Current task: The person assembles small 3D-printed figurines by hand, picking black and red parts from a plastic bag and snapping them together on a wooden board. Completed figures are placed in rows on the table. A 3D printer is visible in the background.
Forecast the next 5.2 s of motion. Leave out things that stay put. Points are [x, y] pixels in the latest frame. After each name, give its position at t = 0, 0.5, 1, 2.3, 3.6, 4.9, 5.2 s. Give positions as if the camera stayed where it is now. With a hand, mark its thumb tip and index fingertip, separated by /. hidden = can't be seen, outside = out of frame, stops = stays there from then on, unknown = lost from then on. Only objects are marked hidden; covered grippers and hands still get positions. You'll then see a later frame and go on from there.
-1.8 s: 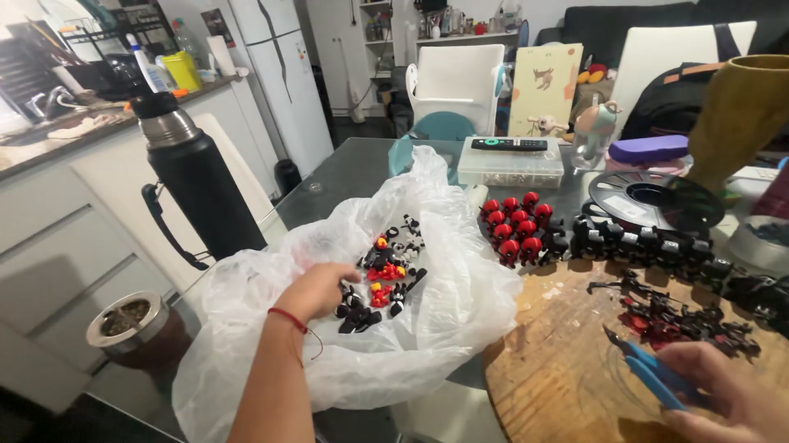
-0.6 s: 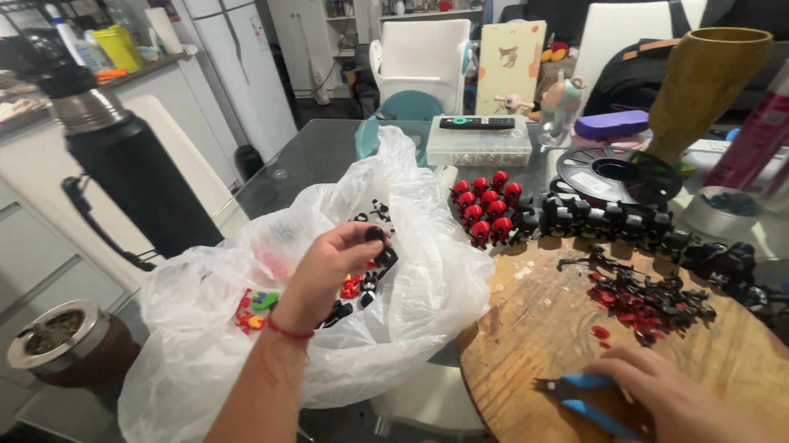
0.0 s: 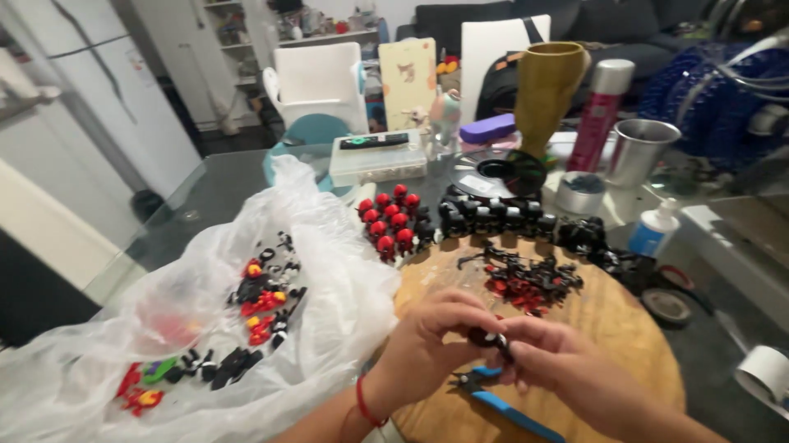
black and white figurine: [492, 343] [496, 320] [494, 326] [496, 329] [504, 342] [494, 343] [493, 343]
left hand: [495, 349]/[498, 330] [486, 325]/[488, 304] [481, 321]/[482, 308] [491, 330]/[486, 315] [492, 337]/[495, 324] [503, 355]/[499, 313] [496, 361]/[502, 303]
right hand: [509, 349]/[487, 340] [508, 343]/[512, 326] [512, 342]/[510, 328] [508, 345]/[514, 346] [520, 341]/[514, 344] [514, 349]/[509, 346] [514, 349]/[502, 345]

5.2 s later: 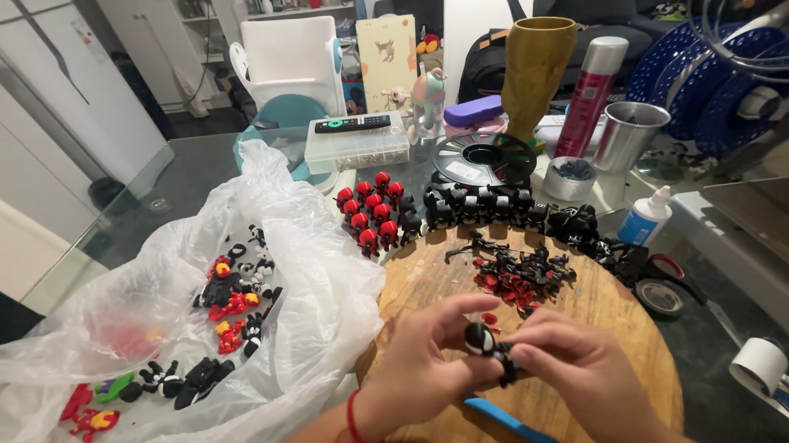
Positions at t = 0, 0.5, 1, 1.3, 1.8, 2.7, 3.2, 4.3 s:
left hand: [496, 370]/[500, 305] [495, 360]/[496, 299] [493, 361]/[494, 293] [498, 368]/[499, 298] [496, 362]/[491, 287] [506, 371]/[508, 299] [504, 367]/[501, 297] [507, 373]/[497, 287]
right hand: [513, 353]/[500, 348] [516, 352]/[506, 341] [514, 341]/[505, 339] [518, 344]/[510, 338] [514, 338]/[506, 342] [525, 346]/[512, 329] [527, 355]/[520, 344] [523, 360]/[513, 322]

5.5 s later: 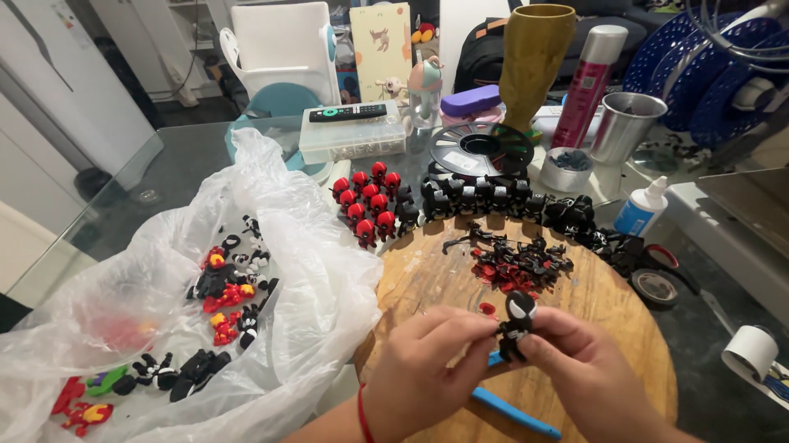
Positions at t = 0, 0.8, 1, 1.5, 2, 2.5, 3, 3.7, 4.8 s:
black and white figurine: [515, 325] [455, 291] [443, 287] [431, 259] [423, 240] stops
black and white figurine: [191, 372] [191, 372] [191, 372] [191, 372] [191, 372] [194, 369] [234, 315] [533, 300] [533, 300]
left hand: [489, 338]/[495, 326] [466, 302]/[472, 283] [447, 299]/[454, 272] [430, 244]/[440, 239] [258, 261]/[269, 251] [203, 376]/[217, 350] [274, 304]/[256, 286] [512, 317]/[504, 303] [523, 327]/[512, 290]
right hand: [520, 341]/[503, 330] [496, 347]/[492, 292] [509, 327]/[501, 297] [520, 308]/[512, 290] [527, 310]/[519, 291] [536, 304]/[530, 279] [526, 318]/[511, 310] [528, 306]/[515, 284] [536, 307]/[520, 281]

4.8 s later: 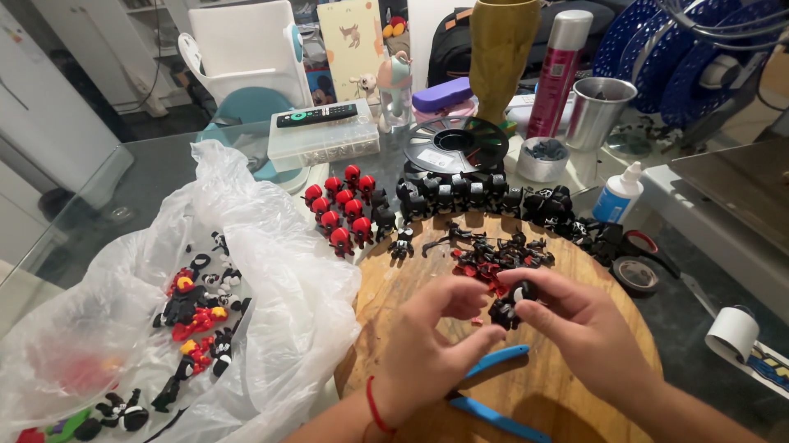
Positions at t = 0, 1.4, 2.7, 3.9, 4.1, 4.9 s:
left hand: [503, 332]/[490, 294] [500, 322]/[495, 309] [497, 322]/[489, 311] [499, 323]/[479, 297] [506, 327]/[483, 300] [489, 317]/[475, 287]
right hand: [516, 307]/[499, 281] [515, 316]/[518, 295] [508, 322]/[511, 303] [517, 314]/[526, 294] stops

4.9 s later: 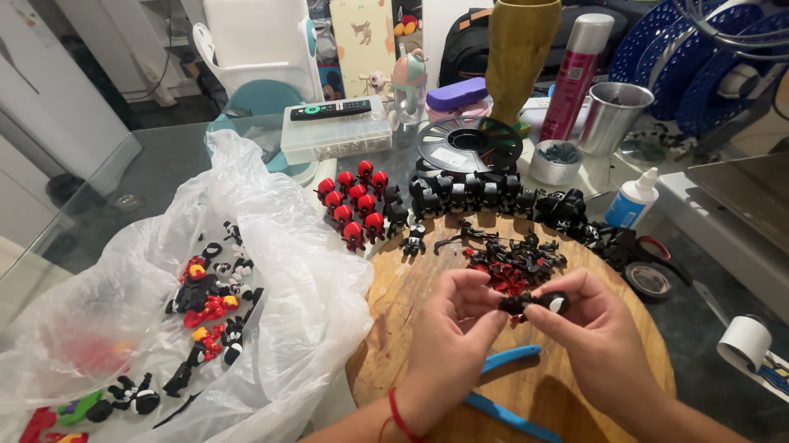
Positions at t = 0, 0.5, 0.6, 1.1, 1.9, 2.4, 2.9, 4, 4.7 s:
black and white figurine: [533, 304] [535, 303] [535, 304] [536, 303] [537, 303] [525, 306] [508, 295] stops
left hand: [505, 312]/[491, 282] [515, 318]/[499, 286] [508, 310]/[496, 282] [512, 315]/[500, 287] [513, 319]/[499, 289] [527, 328]/[522, 297] [511, 319]/[495, 292] stops
right hand: [531, 312]/[544, 293] [530, 310]/[545, 292] [532, 312]/[545, 294] [534, 311]/[548, 291] [535, 309]/[549, 289] [524, 321]/[534, 289] [520, 324]/[517, 318] [524, 322]/[523, 324] [520, 321]/[523, 326]

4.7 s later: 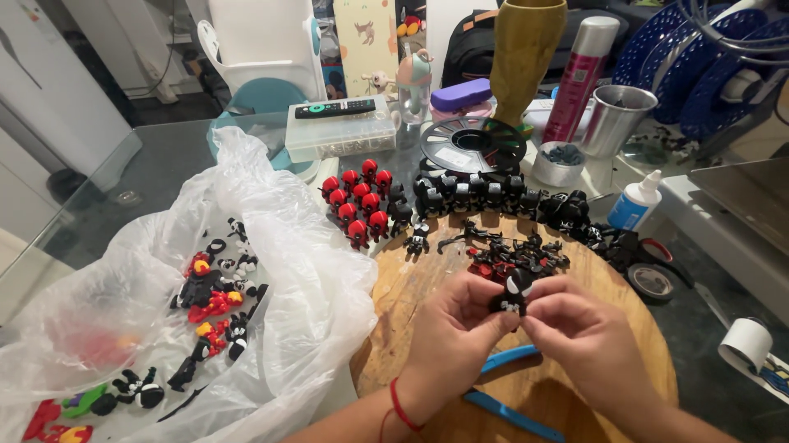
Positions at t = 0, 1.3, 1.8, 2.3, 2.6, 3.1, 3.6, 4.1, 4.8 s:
black and white figurine: [513, 295] [393, 260] stops
black and white figurine: [186, 370] hidden hidden [229, 303] [473, 291] [519, 291] [514, 290] [512, 286] [510, 284]
left hand: [519, 318]/[502, 298] [258, 216]/[270, 214] [201, 359]/[193, 344] [240, 302]/[229, 281] [470, 302]/[457, 282] [507, 313]/[503, 289] [498, 302]/[497, 292] [511, 312]/[505, 293] [500, 302]/[497, 289]
right hand: [525, 323]/[527, 328] [531, 299]/[528, 306] [542, 291]/[536, 284] [532, 297]/[524, 287] [513, 321]/[498, 287] [520, 305]/[512, 299] [519, 305]/[512, 304] stops

